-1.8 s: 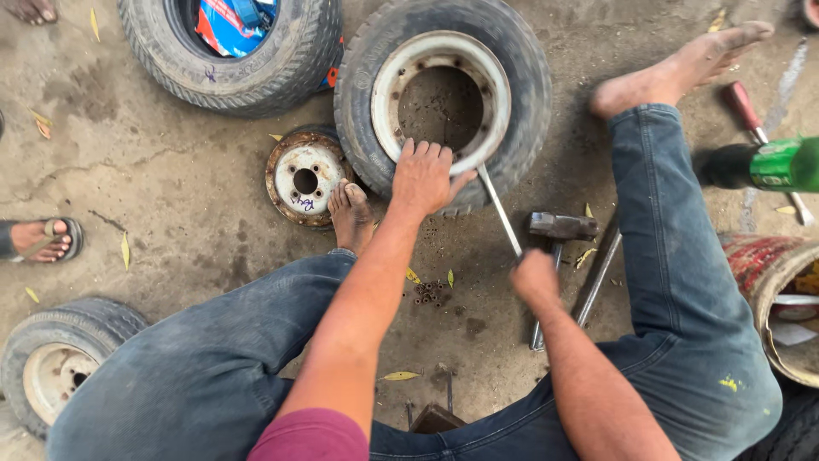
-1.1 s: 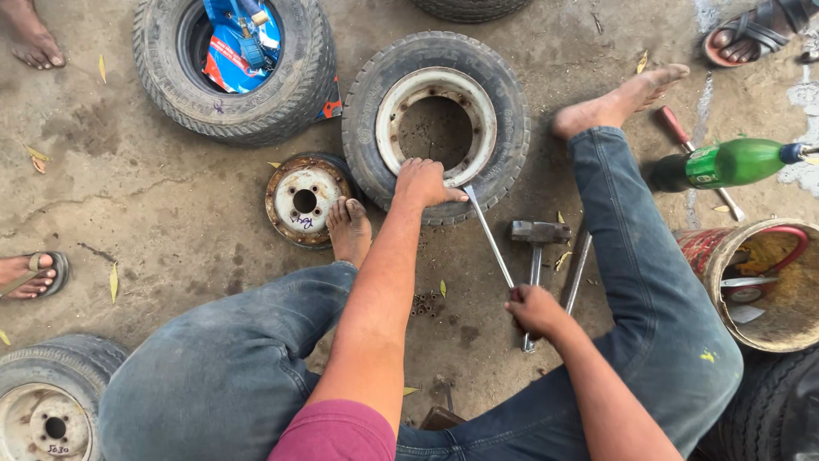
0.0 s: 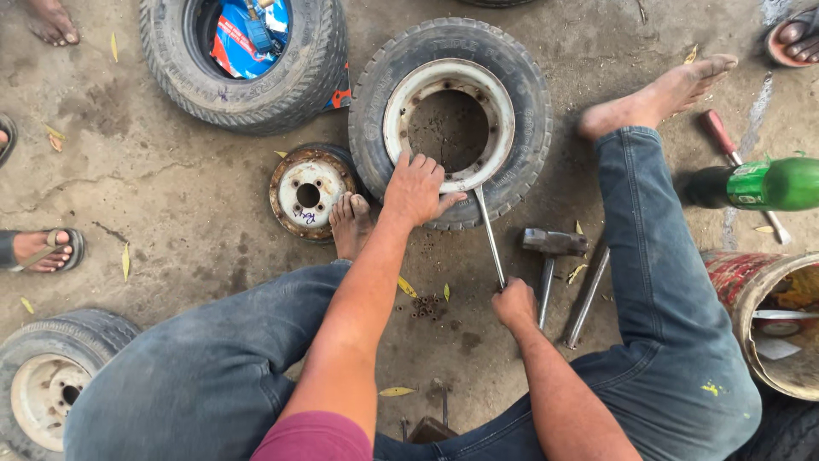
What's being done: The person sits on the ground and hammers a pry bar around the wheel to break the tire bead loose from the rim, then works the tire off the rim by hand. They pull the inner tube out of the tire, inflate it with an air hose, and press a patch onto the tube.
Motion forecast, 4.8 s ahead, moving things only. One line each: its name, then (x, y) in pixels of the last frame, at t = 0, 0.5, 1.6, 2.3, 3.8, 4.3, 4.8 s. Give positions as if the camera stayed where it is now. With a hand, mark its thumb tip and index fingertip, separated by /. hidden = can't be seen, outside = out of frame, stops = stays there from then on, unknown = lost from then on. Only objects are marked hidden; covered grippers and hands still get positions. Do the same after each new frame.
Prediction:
worn grey tire: (449, 123) (459, 126) (458, 128) (456, 130) (454, 157) stops
white wheel rim half: (449, 124) (459, 128) (457, 129) (455, 133) (447, 187) (250, 128) (273, 212)
long red-handled screwdriver: (493, 243) (535, 229) (499, 231) (481, 257) (588, 183) (586, 201) (539, 226)
left hand: (462, 195)/(432, 177) (487, 200)/(463, 175) (478, 209)/(457, 181) (450, 228)/(446, 185) (471, 226)/(453, 215) (312, 127)/(287, 103) (328, 177)/(298, 174)
right hand: (502, 292)/(504, 287) (534, 281)/(544, 256) (509, 269)/(523, 256) (488, 299)/(495, 279) (586, 231)/(589, 215) (573, 224)/(574, 212) (498, 261)/(510, 262)

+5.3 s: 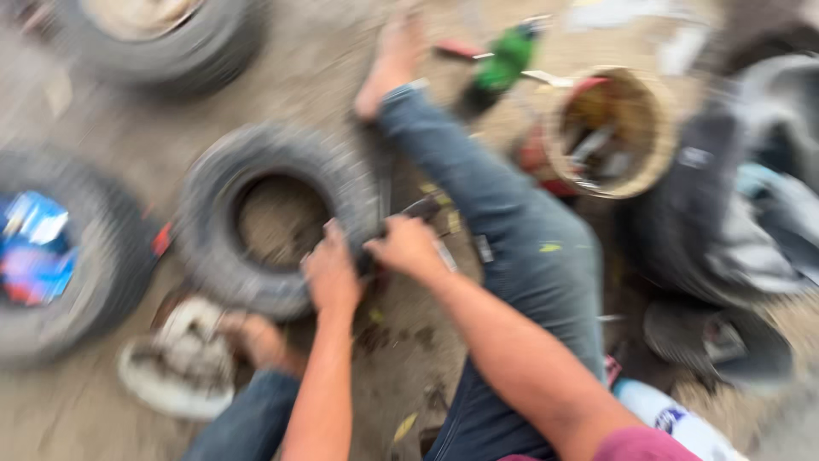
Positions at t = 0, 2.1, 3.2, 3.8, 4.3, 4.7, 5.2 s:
long red-handled screwdriver: (385, 211) hidden (395, 236) stops
tire with zigzag tread: (51, 254) (51, 254) (152, 209) (296, 188) stops
pressure gauge with blue hose: (13, 257) (13, 257) hidden (310, 183) (245, 185) (204, 265) (211, 281)
blue Taison tube packet: (35, 250) (35, 250) (35, 250) (35, 250) (35, 250) (35, 250) (311, 187)
left hand: (372, 279)/(330, 221) (418, 186)/(398, 147) (260, 183)/(198, 178) (334, 186)/(294, 180) (275, 195)/(233, 176) (214, 272)/(177, 252) (278, 160)/(258, 160)
right hand: (367, 246)/(386, 236) (618, 175)/(601, 160) (465, 204)/(457, 206) (439, 206)/(435, 207) (428, 217)/(427, 215) (431, 217)/(428, 216) (426, 228)/(426, 224)

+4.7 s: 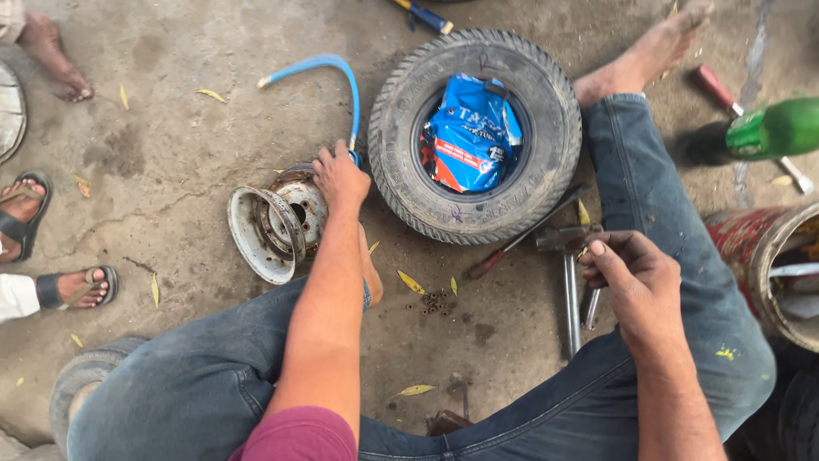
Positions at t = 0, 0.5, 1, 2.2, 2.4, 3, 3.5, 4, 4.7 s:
tire with zigzag tread: (473, 136) (473, 136) (473, 136) (507, 122) (438, 119) (452, 119) (464, 152) (454, 160) (453, 163)
pressure gauge with blue hose: (353, 156) (349, 172) stops
blue Taison tube packet: (471, 134) (478, 139) (552, 97) (468, 189) stops
small brass valve pin: (584, 251) hidden hidden (584, 214) (586, 218) (584, 217) (585, 217) (580, 214) hidden
left hand: (352, 166)/(336, 131) (467, 100)/(450, 89) (507, 136)/(503, 130) (502, 172)/(482, 92) (411, 116)/(412, 81) (453, 141)/(431, 88) (506, 261)/(543, 197) (472, 260)/(511, 208) (475, 179)/(468, 152)
right hand: (598, 245)/(592, 240) (583, 251)/(581, 246) (584, 240)/(583, 237) (583, 225)/(583, 226) (587, 224)/(585, 227) (582, 229)/(582, 231) (584, 230)/(584, 231) (581, 225)/(577, 226) (531, 44)/outside

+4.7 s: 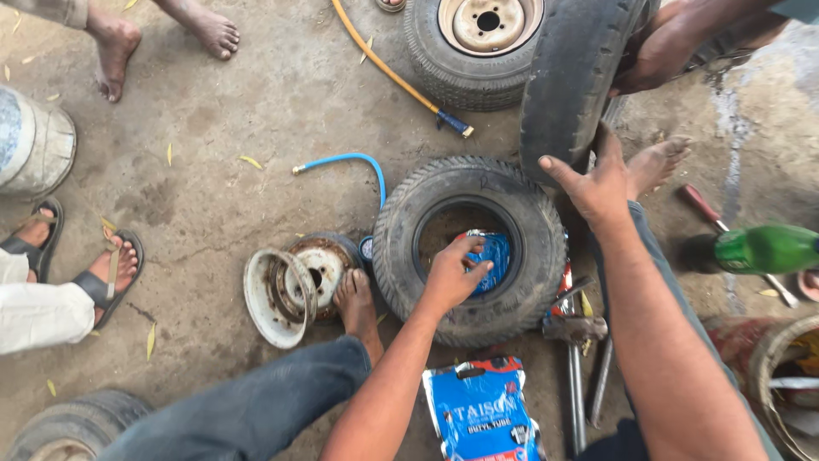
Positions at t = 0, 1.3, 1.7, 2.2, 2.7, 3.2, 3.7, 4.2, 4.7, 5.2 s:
worn grey tire: (578, 83) (537, 234) (515, 195) (505, 185) (526, 190) (503, 147) (468, 168) (471, 212) (490, 236) (485, 251)
tire with zigzag tread: (470, 250) (474, 277) stops
black inner tube: hidden hidden hidden hidden hidden (456, 252) (458, 205) (481, 264) (499, 336) (497, 349)
left hand: (488, 266)/(482, 241) (541, 183)/(491, 139) (494, 96)/(451, 89) (505, 88)/(459, 90) (600, 157)/(555, 105) (520, 159)/(515, 84) (469, 124)/(426, 59) (516, 207)/(482, 123) (585, 236)/(582, 155) (527, 278)/(523, 211)
right hand: (546, 161)/(592, 119) (515, 260)/(479, 211) (470, 221)/(421, 198) (501, 193)/(439, 174) (488, 182)/(450, 164) (499, 158)/(480, 164) (487, 213)/(486, 204) (528, 204)/(522, 205) (521, 322)/(492, 306) (566, 284)/(493, 281)

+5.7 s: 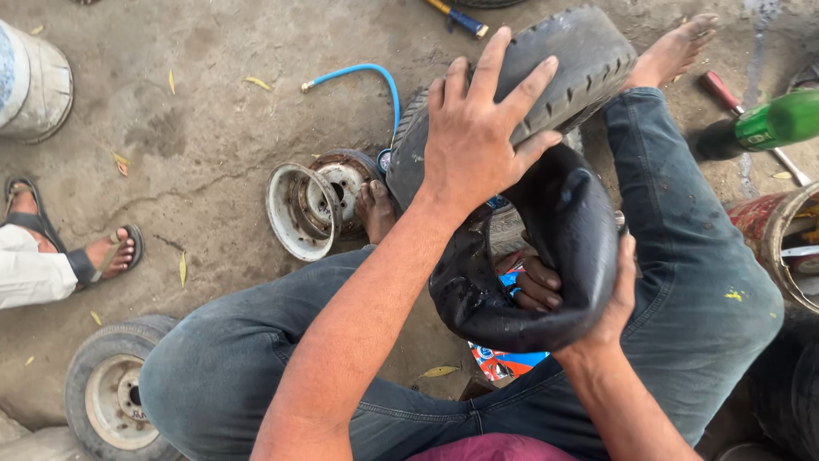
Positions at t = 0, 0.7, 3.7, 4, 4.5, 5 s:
worn grey tire: (514, 105) (502, 89) hidden hidden hidden hidden
black inner tube: (527, 250) (538, 267) hidden (465, 194) (453, 156) (455, 151)
red tool bucket: (781, 246) (781, 246) (781, 246) (781, 246) (781, 246) outside
left hand: (549, 142)/(552, 66) (535, 113)/(520, 40) unknown
right hand: (643, 235)/(542, 239) (685, 297)/(557, 261) (766, 349)/(760, 352) (609, 360)/(610, 360) (601, 333)/(611, 335) (740, 284)/(733, 290)

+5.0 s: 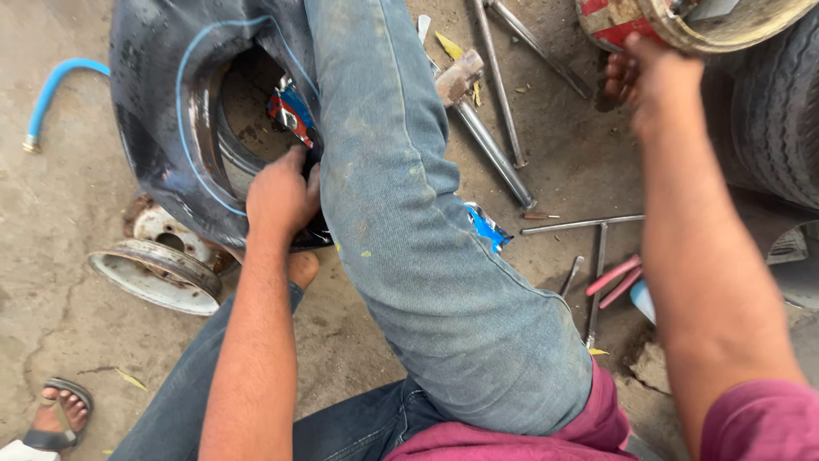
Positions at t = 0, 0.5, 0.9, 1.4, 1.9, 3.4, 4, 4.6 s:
black inner tube: (224, 115) (206, 115) (201, 113) (243, 158) (263, 131) (295, 50) stops
red tool bucket: (691, 26) hidden hidden hidden (454, 101) stops
left hand: (319, 168)/(303, 157) (311, 175)/(305, 161) (308, 174)/(295, 156) (273, 152)/(267, 157) (303, 178)/(289, 167) (322, 134)/(321, 120) (321, 135)/(316, 121) (325, 129)/(320, 122)
right hand: (621, 50)/(617, 60) (524, 165)/(533, 161) (536, 228)/(542, 213) (555, 254)/(567, 239) (580, 246)/(586, 234) (325, 125)/(316, 117) (321, 130)/(311, 109) (316, 100)/(309, 86)

